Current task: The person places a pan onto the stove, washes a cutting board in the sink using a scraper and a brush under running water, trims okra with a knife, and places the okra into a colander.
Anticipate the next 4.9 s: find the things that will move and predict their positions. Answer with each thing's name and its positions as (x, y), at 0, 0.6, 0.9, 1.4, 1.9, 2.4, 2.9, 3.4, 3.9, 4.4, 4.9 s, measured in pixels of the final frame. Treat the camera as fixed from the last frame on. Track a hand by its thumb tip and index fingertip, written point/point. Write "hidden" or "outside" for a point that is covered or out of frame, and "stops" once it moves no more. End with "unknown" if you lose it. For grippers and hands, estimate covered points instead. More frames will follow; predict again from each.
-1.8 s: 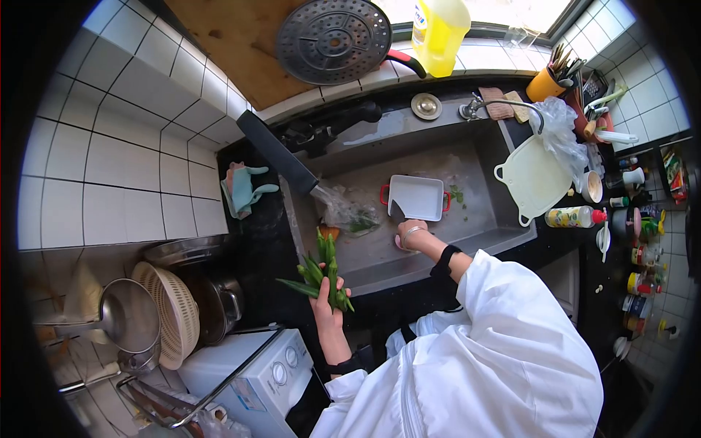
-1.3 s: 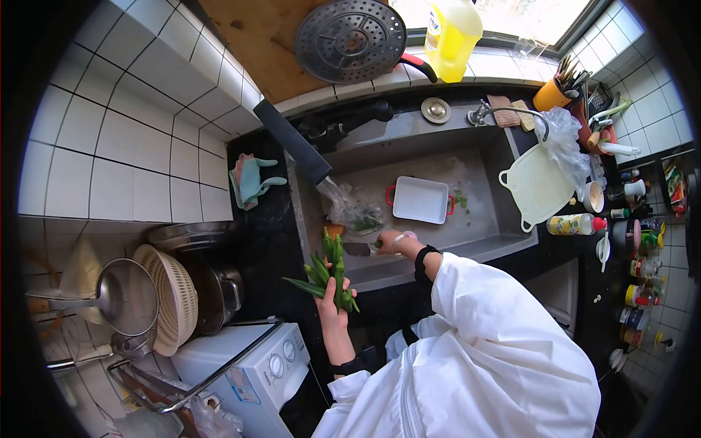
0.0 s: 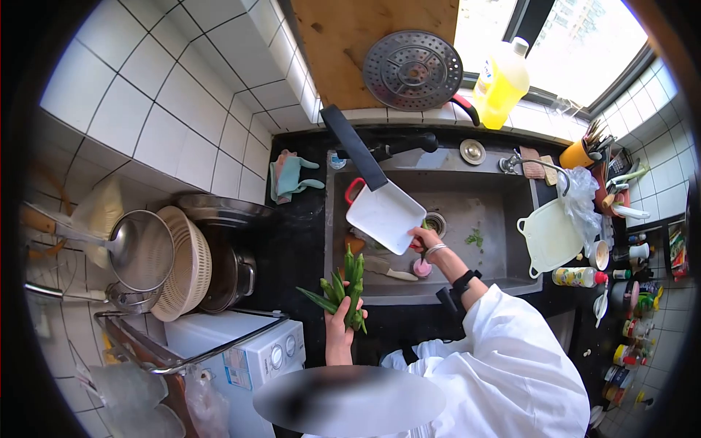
white and red rectangular dish: (386, 216) (381, 190) (390, 193) (441, 226) (443, 242) stops
bunch of green okra: (345, 292) (337, 296) (342, 294) (351, 289) (361, 276) (349, 274) (358, 269) (354, 279) (354, 285) (357, 275) (357, 254)
single okra pod: (427, 228) (415, 217) (423, 217) (470, 235) (475, 236) (376, 206) (377, 203) (378, 207) (373, 209) (379, 219) (385, 208)
left hand: (349, 299)/(347, 285) (340, 303)/(338, 290) (344, 302)/(342, 288) (354, 297)/(351, 283) (364, 281)/(362, 268) (350, 275)/(351, 263) (358, 271)/(360, 259) (359, 279)/(361, 267) (358, 286)/(360, 273) (359, 273)/(360, 262) (361, 255)/(362, 242)
right hand: (411, 231)/(416, 236) (398, 215)/(400, 219) (408, 214)/(409, 217) (456, 238)/(458, 243) (461, 236)/(466, 243) (369, 194)/(373, 209) (375, 191)/(362, 206) (371, 192)/(369, 207) (369, 195)/(359, 207) (369, 200)/(356, 197) (380, 190)/(370, 195)

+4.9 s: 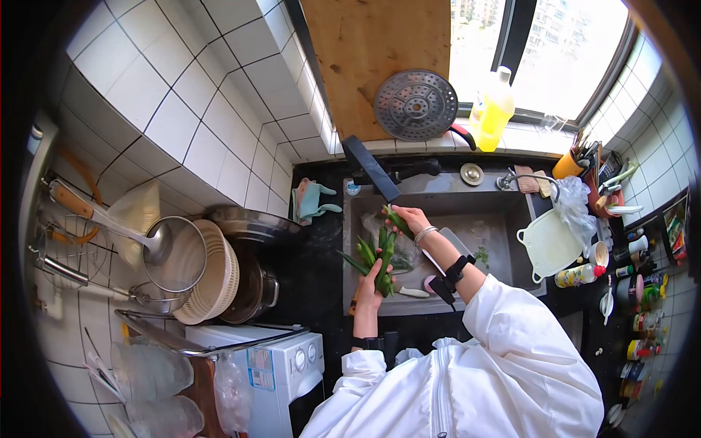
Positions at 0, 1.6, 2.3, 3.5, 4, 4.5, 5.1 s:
bunch of green okra: (376, 262) (363, 282) (354, 315) (381, 358) (383, 329) (379, 311) (379, 309)
single okra pod: (399, 222) hidden hidden hidden (514, 283) (509, 288) (487, 292)
cream plastic colander: (211, 273) (211, 273) (211, 273) (373, 280) (463, 231) (462, 244) (442, 252)
large round steel lid: (253, 226) (253, 226) (253, 226) (253, 226) (325, 276) (346, 249) (375, 249)
left hand: (380, 261)/(380, 252) (362, 287)/(362, 274) (356, 317)/(355, 307) (382, 340)/(385, 333) (386, 329)/(387, 320) (384, 309)/(385, 300) (384, 307)/(384, 299)
right hand: (394, 206)/(385, 212) (394, 239)/(398, 240) (237, 267)/(258, 273) (427, 254)/(437, 262) (498, 255)/(500, 265) (494, 260)/(495, 270) (472, 269)/(474, 276)

